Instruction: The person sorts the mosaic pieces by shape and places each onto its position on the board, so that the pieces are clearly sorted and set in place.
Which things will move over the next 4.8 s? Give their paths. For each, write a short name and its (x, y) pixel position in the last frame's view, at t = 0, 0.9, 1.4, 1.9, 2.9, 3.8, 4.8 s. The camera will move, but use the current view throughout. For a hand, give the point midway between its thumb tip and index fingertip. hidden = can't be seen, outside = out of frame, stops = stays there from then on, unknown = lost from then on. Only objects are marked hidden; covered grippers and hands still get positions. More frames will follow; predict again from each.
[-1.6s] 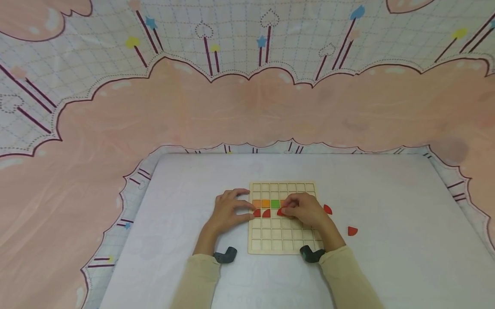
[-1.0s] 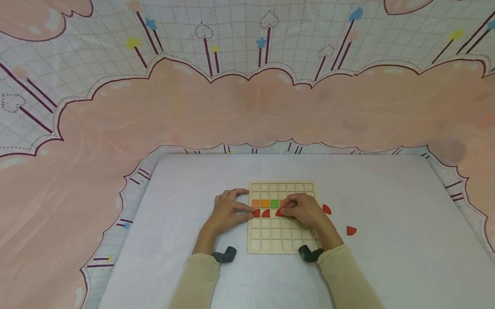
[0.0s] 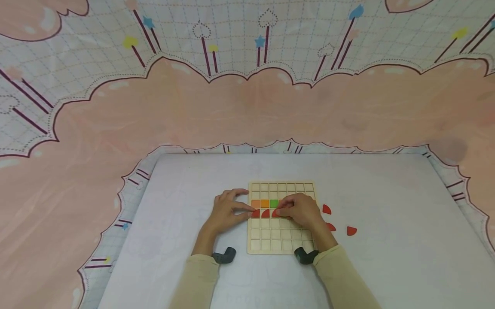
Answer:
red quarter-circle mosaic piece: (326, 209) (326, 209) (326, 209) (326, 210) (326, 210) (327, 206) (302, 207)
right hand: (272, 211) (274, 212) (274, 212) (289, 206) (320, 210) (320, 208) (295, 206)

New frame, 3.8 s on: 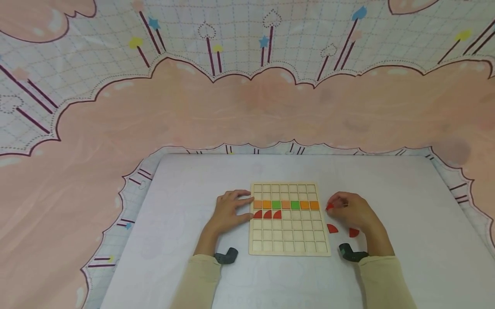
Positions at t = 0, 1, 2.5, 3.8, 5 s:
red quarter-circle mosaic piece: (329, 207) (303, 207) (286, 214) stops
right hand: (322, 208) (297, 206) (285, 212) (286, 214) (326, 213)

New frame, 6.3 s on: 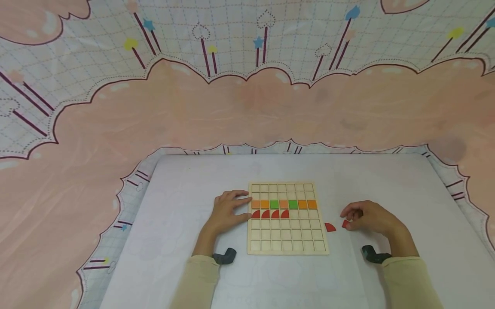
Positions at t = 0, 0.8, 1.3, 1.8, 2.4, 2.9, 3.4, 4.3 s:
red quarter-circle mosaic piece: (345, 225) (342, 218) (331, 208) (314, 212) (299, 212) (297, 212) stops
right hand: (338, 223) (337, 221) (321, 212) (309, 210) (295, 210) (295, 210) stops

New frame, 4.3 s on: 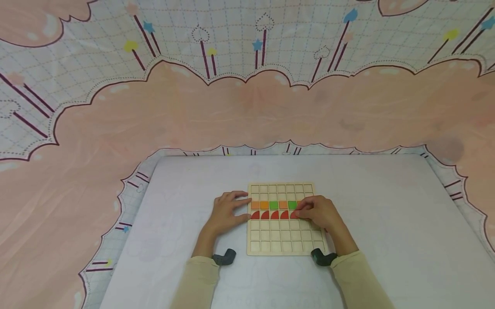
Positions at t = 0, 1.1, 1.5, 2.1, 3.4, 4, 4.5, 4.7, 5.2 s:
right hand: (291, 212) (291, 212) (292, 212) (292, 212) (311, 212) (322, 226) (323, 224) stops

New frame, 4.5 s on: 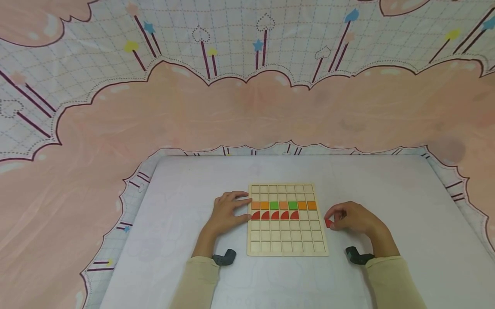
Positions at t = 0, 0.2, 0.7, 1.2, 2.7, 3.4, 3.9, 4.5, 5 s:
red quarter-circle mosaic piece: (329, 223) (327, 223) (326, 220) (327, 220) (317, 213) (307, 213) (306, 213) stops
right hand: (323, 224) (324, 224) (322, 222) (324, 223) (311, 211) (303, 209) (302, 209) (300, 212) (301, 213)

